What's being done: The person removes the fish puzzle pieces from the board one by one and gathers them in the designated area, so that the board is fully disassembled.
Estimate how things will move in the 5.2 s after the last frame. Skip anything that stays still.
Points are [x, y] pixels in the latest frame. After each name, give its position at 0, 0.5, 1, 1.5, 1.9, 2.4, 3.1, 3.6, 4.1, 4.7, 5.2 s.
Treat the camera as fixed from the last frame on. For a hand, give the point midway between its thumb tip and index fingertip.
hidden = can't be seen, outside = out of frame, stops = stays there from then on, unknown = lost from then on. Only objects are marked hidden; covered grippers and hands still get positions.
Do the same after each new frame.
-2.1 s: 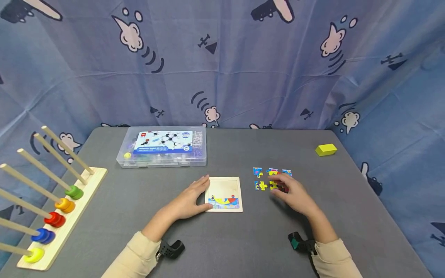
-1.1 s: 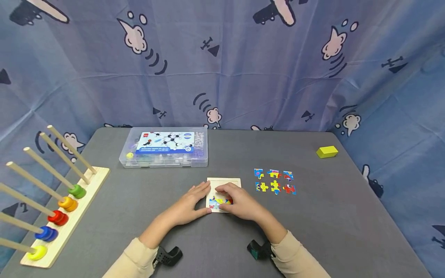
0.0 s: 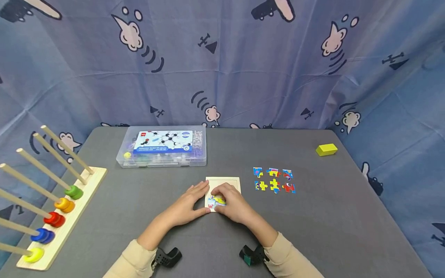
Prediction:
blue and yellow corner puzzle piece: [212, 202] [210, 202] [226, 197] [253, 197] [262, 199] stops
right hand: [220, 201] [220, 200] [234, 195] [259, 196] [269, 198] [268, 199] [265, 195] [246, 196] [228, 201] stops

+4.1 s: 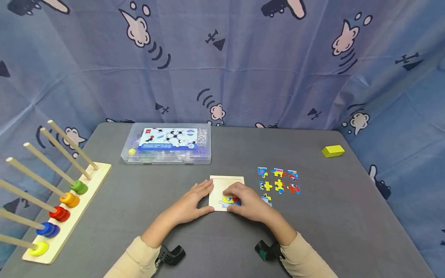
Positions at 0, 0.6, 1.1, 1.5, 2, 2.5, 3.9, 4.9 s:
yellow and blue edge puzzle piece: [227, 202] [228, 202] [227, 201] [237, 198] [269, 196] [283, 200] stops
right hand: [232, 200] [232, 203] [233, 203] [242, 199] [274, 196] [287, 200] [276, 197] [245, 201]

